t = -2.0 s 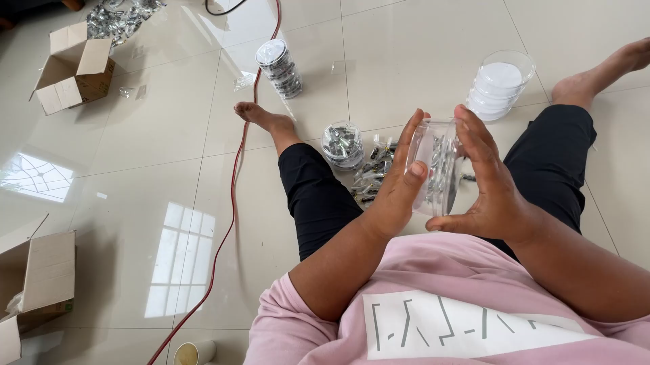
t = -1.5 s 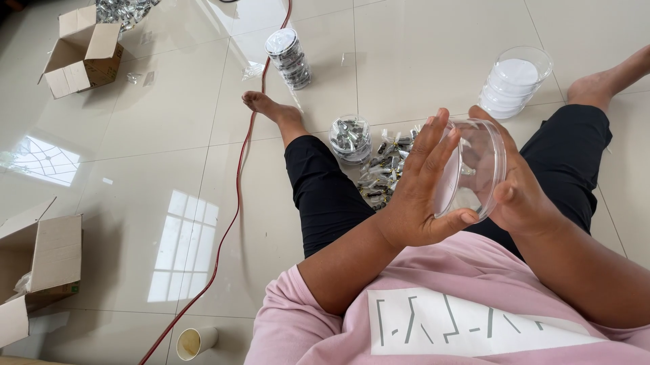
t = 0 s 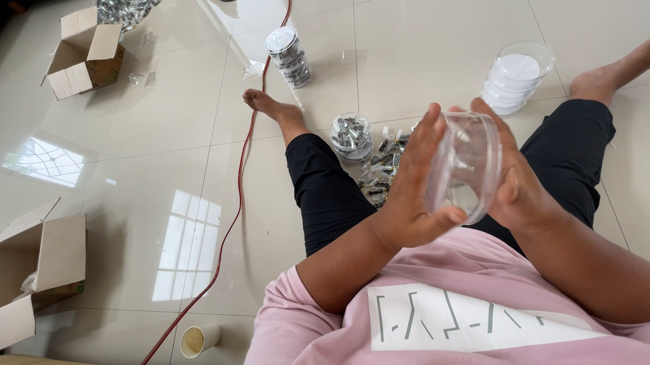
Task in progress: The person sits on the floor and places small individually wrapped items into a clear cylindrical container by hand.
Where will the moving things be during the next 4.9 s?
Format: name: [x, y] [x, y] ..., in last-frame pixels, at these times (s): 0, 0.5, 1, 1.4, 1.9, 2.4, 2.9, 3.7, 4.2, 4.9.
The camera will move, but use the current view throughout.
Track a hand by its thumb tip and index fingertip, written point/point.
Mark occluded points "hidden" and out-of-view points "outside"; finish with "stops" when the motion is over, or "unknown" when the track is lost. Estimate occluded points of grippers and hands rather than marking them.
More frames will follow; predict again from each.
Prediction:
clear round container with white liner: [457, 167] [462, 170] [457, 170] [458, 170] [451, 168] [443, 168] [463, 170] stops
clear round plastic lid: [482, 168] [482, 169] [482, 171] [480, 169] [476, 169] [461, 171] [485, 168] stops
left hand: [468, 217]/[456, 135] [478, 233]/[460, 147] [463, 211]/[450, 130] [471, 218]/[446, 134] [449, 195]/[443, 123] [427, 162]/[435, 117] [482, 226]/[460, 141] [473, 218]/[454, 133] [473, 226]/[449, 139] [471, 223]/[452, 139]
right hand: [469, 232]/[497, 114] [480, 224]/[487, 112] [468, 230]/[490, 113] [503, 201]/[472, 110] [453, 231]/[489, 115] [432, 224]/[470, 136] [507, 200]/[479, 112] [486, 227]/[491, 112] [517, 197]/[475, 106] [497, 216]/[476, 113]

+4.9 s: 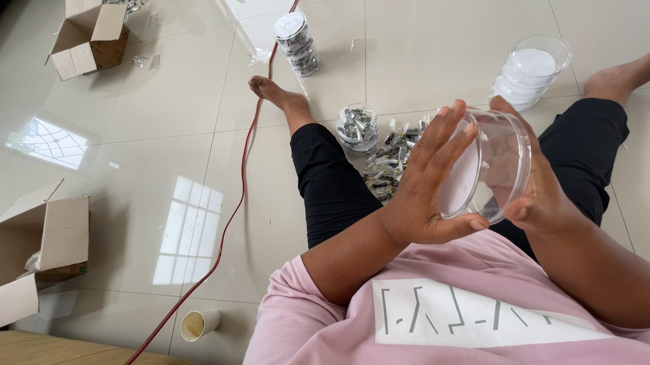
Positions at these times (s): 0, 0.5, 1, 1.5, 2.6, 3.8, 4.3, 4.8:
clear round container with white liner: [478, 166] [471, 164] [483, 166] [480, 158] [460, 174] [436, 200] [404, 185] [354, 133]
clear round plastic lid: [505, 165] [495, 165] [508, 166] [505, 157] [484, 177] [480, 181] [468, 166] [469, 160]
left hand: [487, 221]/[474, 131] [478, 204]/[460, 121] [489, 225]/[477, 133] [493, 227]/[467, 119] [454, 187]/[466, 118] [398, 164]/[427, 161] [375, 168]/[385, 160] [331, 131]/[332, 125]
right hand: [516, 214]/[500, 105] [500, 218]/[513, 99] [521, 215]/[507, 105] [531, 195]/[511, 93] [447, 232]/[495, 141] [501, 189]/[465, 137] [501, 158]/[453, 140] [493, 159]/[472, 144]

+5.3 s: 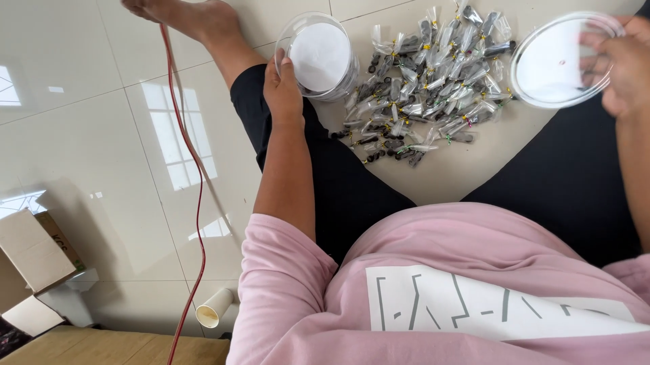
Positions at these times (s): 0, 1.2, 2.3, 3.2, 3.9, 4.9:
clear round plastic lid: [567, 60] [575, 38] stops
small wrapped packet with gold tie: hidden hidden [410, 113] [413, 133] [407, 149] [410, 137]
left hand: [286, 64]/[280, 53] [379, 121]/[351, 112] [400, 127]/[398, 107] [416, 141]/[421, 136] [409, 137]/[411, 138] [413, 136]/[415, 135]
right hand: [604, 46]/[605, 19] [457, 83]/[453, 49] [438, 101]/[442, 98] [424, 136]/[417, 119] [421, 144]/[422, 142] [423, 139]/[427, 138]

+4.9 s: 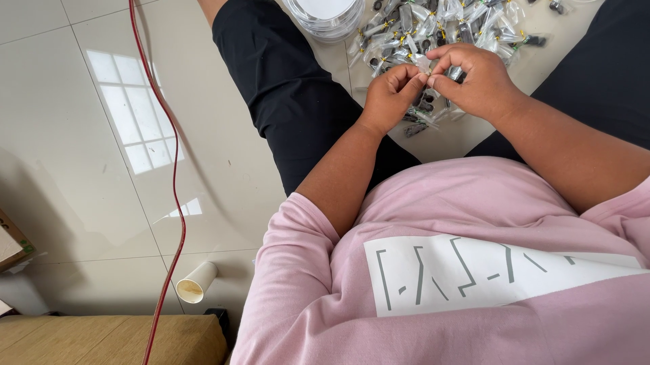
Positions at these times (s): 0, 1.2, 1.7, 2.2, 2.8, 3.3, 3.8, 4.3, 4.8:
small wrapped packet with gold tie: [425, 77] [433, 107] [444, 78] [394, 36] outside stops
small wrapped packet with gold tie: hidden hidden hidden hidden hidden [441, 40] [441, 73] [445, 75] [446, 58]
left hand: [421, 81]/[424, 80] [431, 101]/[434, 104] [435, 88]/[437, 83] outside outside [441, 62]/[438, 35] [440, 71]/[440, 65] [445, 77]/[446, 70] [441, 73]/[441, 55]
right hand: [436, 82]/[440, 81] [445, 106]/[442, 95] [447, 75]/[445, 75] [473, 34]/[474, 29] [448, 28]/[459, 23] [451, 52]/[454, 51] [458, 67]/[447, 44] [456, 69]/[456, 68] [450, 77]/[455, 65]

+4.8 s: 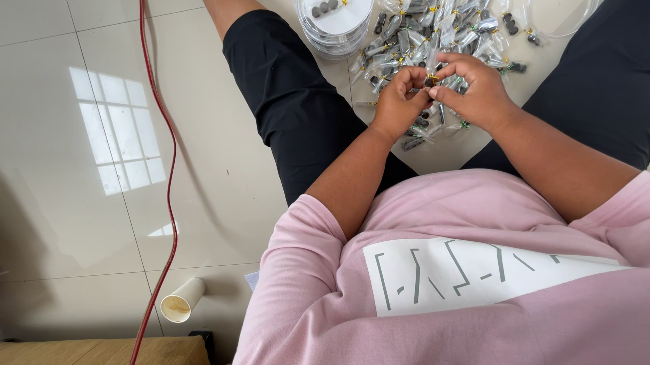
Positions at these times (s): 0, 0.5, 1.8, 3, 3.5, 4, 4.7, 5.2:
small wrapped packet with gold tie: [432, 79] [439, 83] [431, 84] [435, 95] [426, 88] [330, 17] [320, 3] outside
left hand: [427, 93]/[427, 77] [431, 99]/[436, 86] [426, 86]/[425, 91] [432, 100]/[430, 105] [426, 97]/[423, 94] [342, 11]/[335, 14] [307, 6]/outside [414, 57]/[422, 46]
right hand: [436, 95]/[441, 85] [454, 83]/[456, 84] [440, 92]/[445, 89] [445, 96]/[444, 91] [457, 90]/[450, 78] [463, 87]/[455, 78] [464, 86]/[455, 78] [460, 81]/[455, 74]

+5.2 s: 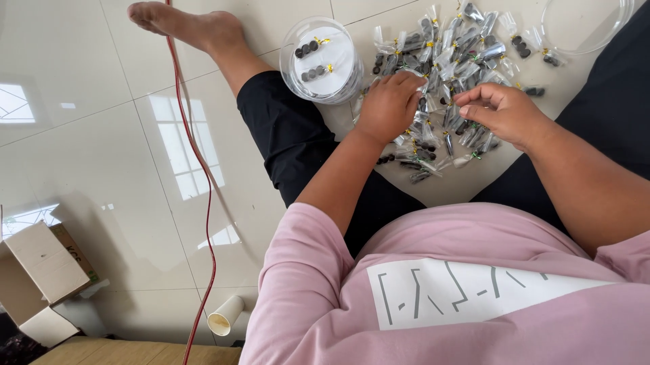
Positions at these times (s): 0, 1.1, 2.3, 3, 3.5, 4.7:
small wrapped packet with gold tie: hidden [434, 113] [434, 148] [437, 148] [435, 156] [430, 149]
left hand: [415, 94]/[422, 84] [427, 115]/[432, 104] [441, 153]/[438, 143] [431, 146]/[433, 146] [439, 156]/[438, 154] [425, 150]/[426, 143]
right hand: [465, 113]/[460, 105] [452, 119]/[453, 99] [443, 155]/[442, 153] [443, 153]/[444, 148] [440, 157]/[437, 152] [444, 156]/[443, 147]

